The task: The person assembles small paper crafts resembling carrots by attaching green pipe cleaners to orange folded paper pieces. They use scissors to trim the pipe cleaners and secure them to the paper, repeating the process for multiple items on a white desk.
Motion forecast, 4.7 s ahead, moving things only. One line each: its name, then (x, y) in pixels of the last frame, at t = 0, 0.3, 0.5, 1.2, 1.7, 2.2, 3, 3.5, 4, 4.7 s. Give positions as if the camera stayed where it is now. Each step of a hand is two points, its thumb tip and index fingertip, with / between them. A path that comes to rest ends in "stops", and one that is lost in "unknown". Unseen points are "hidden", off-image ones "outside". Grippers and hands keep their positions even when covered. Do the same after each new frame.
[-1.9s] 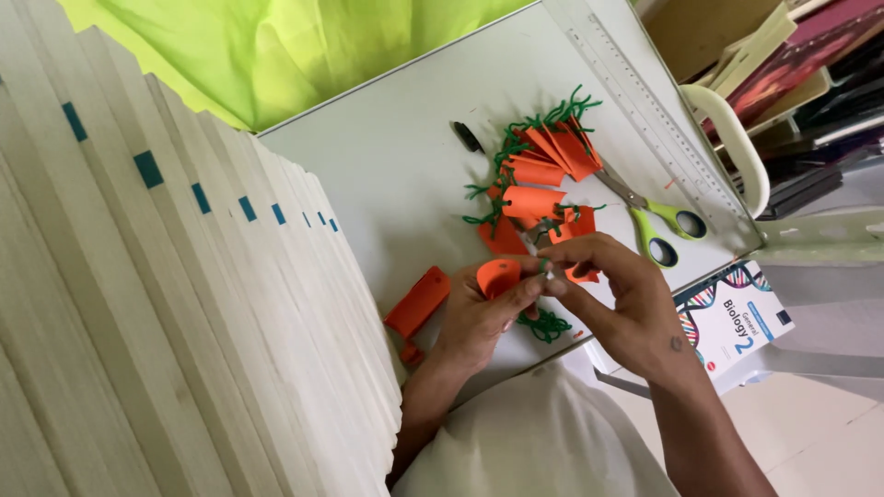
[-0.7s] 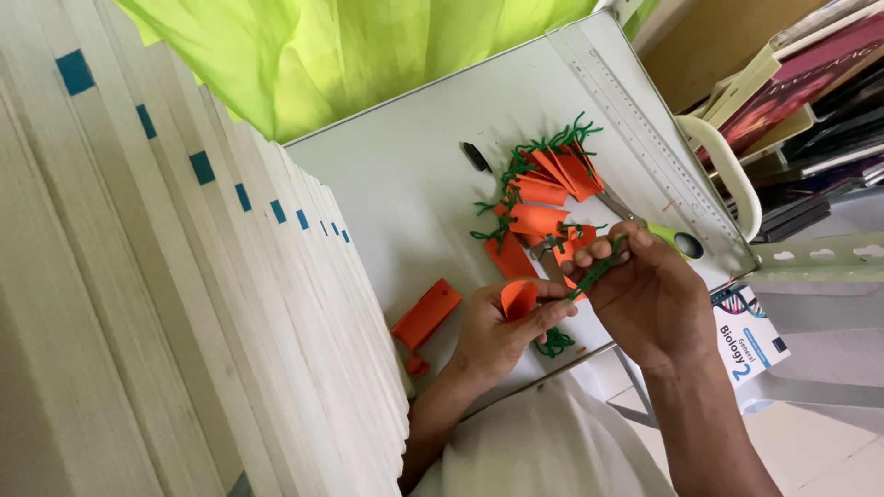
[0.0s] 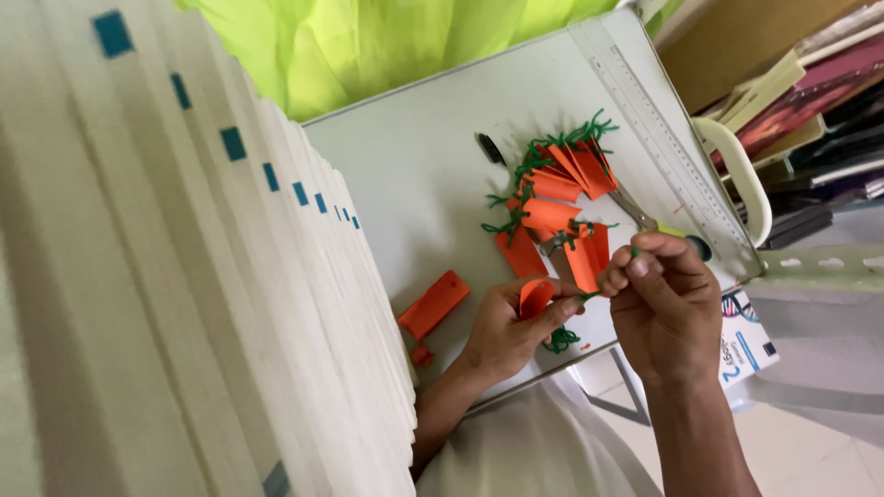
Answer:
folded orange paper piece: (535, 297) (533, 304) (533, 304) (529, 301) (541, 309) (549, 318) (565, 326) (562, 335) (568, 326) (558, 329)
bundle of green yarn: (561, 338) (563, 346) (566, 348) (558, 358) (501, 311) (562, 338) (521, 311) (517, 312) (538, 323) (539, 324)
left hand: (573, 303)/(580, 298) (574, 310)/(583, 305) (572, 312)/(573, 311) (567, 308)/(566, 287) (547, 324)/(559, 267) (548, 332)/(541, 264) (559, 311)/(559, 295) (556, 311)/(555, 303) (552, 308)/(564, 279) (538, 299)/(544, 288)
right hand: (639, 261)/(642, 240) (663, 263)/(672, 250) (660, 262)/(665, 248) (642, 307)/(646, 303) (557, 307)/(567, 295) (566, 317)/(555, 284) (577, 318)/(584, 292) (578, 318)/(588, 302) (578, 304)/(588, 293) (572, 313)/(570, 292)

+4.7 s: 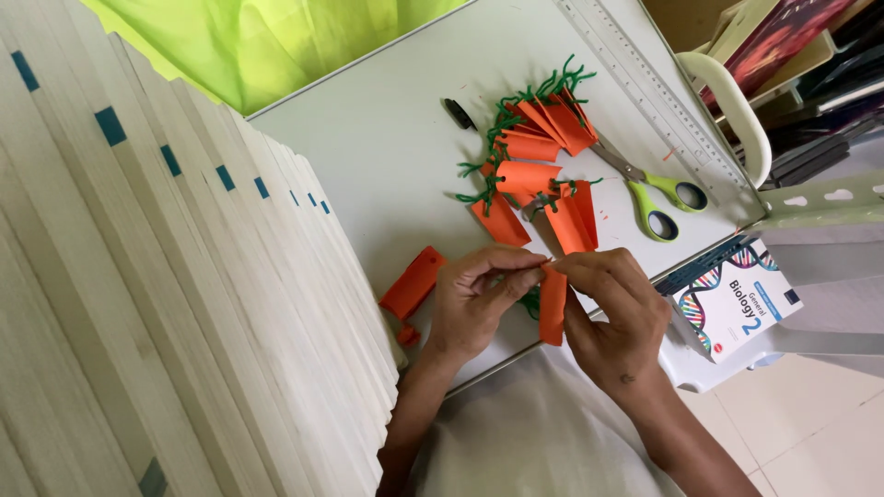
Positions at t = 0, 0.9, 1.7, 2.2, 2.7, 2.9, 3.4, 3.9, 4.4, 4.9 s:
green-handled scissors: (639, 179) (639, 179) (639, 179) (645, 200) (575, 379) (584, 368) (573, 374) (575, 358) (575, 344) (586, 339)
folded orange paper piece: (552, 304) (541, 296) (499, 249) (500, 240) (509, 239) (509, 242) (515, 246) (515, 240) (515, 241) (510, 245)
bundle of green yarn: (532, 300) (537, 299) (549, 290) (582, 291) (574, 311) (573, 326) (566, 335) (584, 321) (576, 312) (568, 308)
left hand: (530, 274)/(536, 262) (521, 263)/(526, 259) (475, 225)/(483, 221) (480, 225)/(481, 220) (488, 219)/(489, 214) (486, 221)/(488, 216) (493, 224)/(492, 217) (495, 222)/(495, 217) (497, 222)/(496, 218) (483, 224)/(485, 219)
right hand: (566, 285)/(560, 263) (556, 275)/(558, 253) (653, 253)/(673, 198) (652, 244)/(675, 202) (640, 454)/(541, 388) (623, 438)/(540, 373) (623, 448)/(533, 387) (577, 437)/(531, 373) (559, 415)/(532, 361) (567, 402)/(543, 353)

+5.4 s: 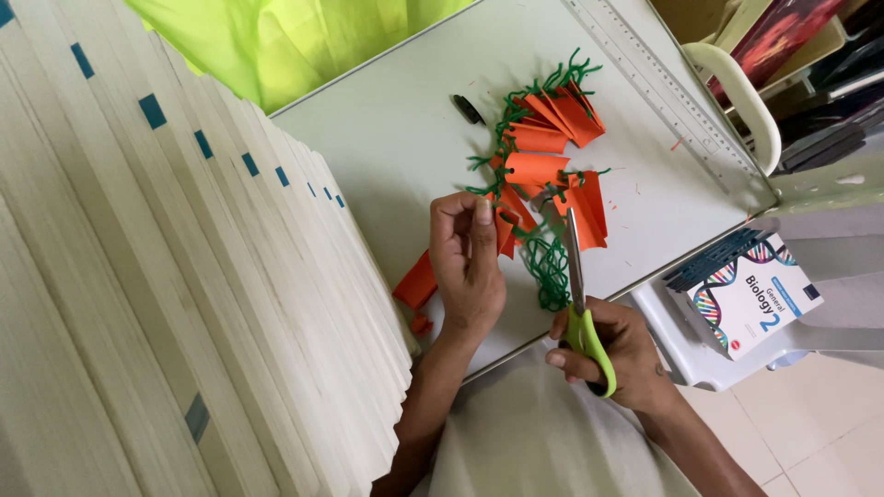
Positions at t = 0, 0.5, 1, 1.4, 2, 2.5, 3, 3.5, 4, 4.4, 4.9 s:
green-handled scissors: (580, 315) (672, 251) (659, 232) stops
folded orange paper piece: (504, 232) (494, 233) (502, 235) (505, 238) (516, 243) (521, 246) (538, 252) (570, 307) (573, 318) (559, 319) (562, 298)
short piece of green yarn: (514, 226) (493, 239) (499, 244) (509, 251) (516, 248) (521, 255) (541, 246) (570, 262) (569, 263) (572, 269) (582, 269)
left hand: (484, 210)/(484, 207) (470, 203)/(479, 203) (478, 207)/(487, 208) (484, 211)/(488, 208) (496, 216)/(502, 216) (504, 220)/(510, 223) (521, 234)/(523, 230) (573, 278)/(564, 243) (581, 278)/(572, 253) (570, 275)/(557, 269) (578, 275)/(567, 267)
right hand: (548, 360)/(556, 339) (620, 284)/(704, 243) (655, 282)/(702, 258) (539, 278)/(540, 264) (531, 295)/(520, 274) (537, 287)/(536, 273) (567, 261)/(577, 257) (582, 256)/(585, 249) (591, 274)/(595, 263) (585, 290)/(581, 264) (593, 260)/(602, 254)

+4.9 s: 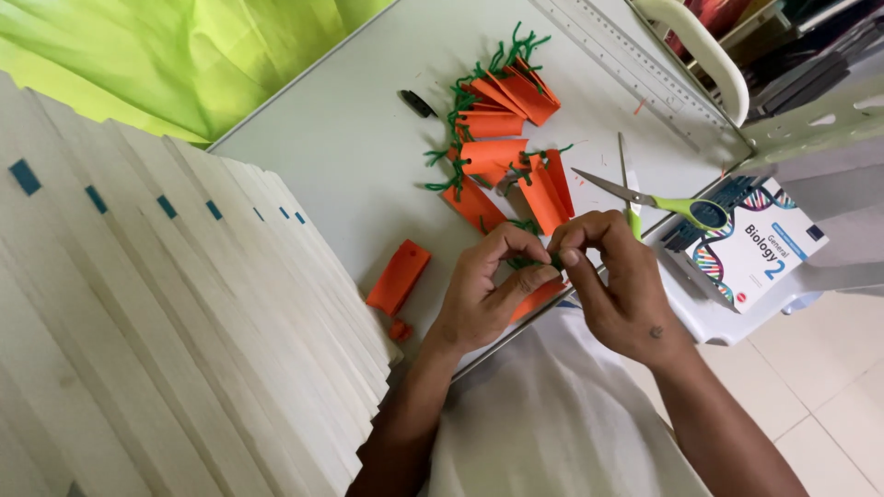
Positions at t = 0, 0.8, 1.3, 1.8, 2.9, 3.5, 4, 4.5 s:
folded orange paper piece: (537, 295) (527, 295) (530, 278) (535, 280) (532, 278) (540, 268) (536, 257) (541, 258)
short piece of green yarn: (554, 262) (549, 268) (554, 254) (551, 258) (536, 243) (544, 252) (545, 253) (554, 250)
left hand: (550, 270)/(539, 262) (544, 258)/(535, 253) (551, 262)/(549, 245) (546, 255)/(539, 249) (532, 250)/(533, 246) (531, 248)/(529, 243) (518, 242)/(517, 237) (520, 247)/(517, 242)
right hand: (564, 251)/(572, 244) (552, 277)/(555, 259) (566, 256)/(567, 254) (565, 256)/(565, 259) (549, 262)/(555, 248) (563, 264)/(571, 257) (577, 268)/(584, 260) (597, 257)/(599, 250)

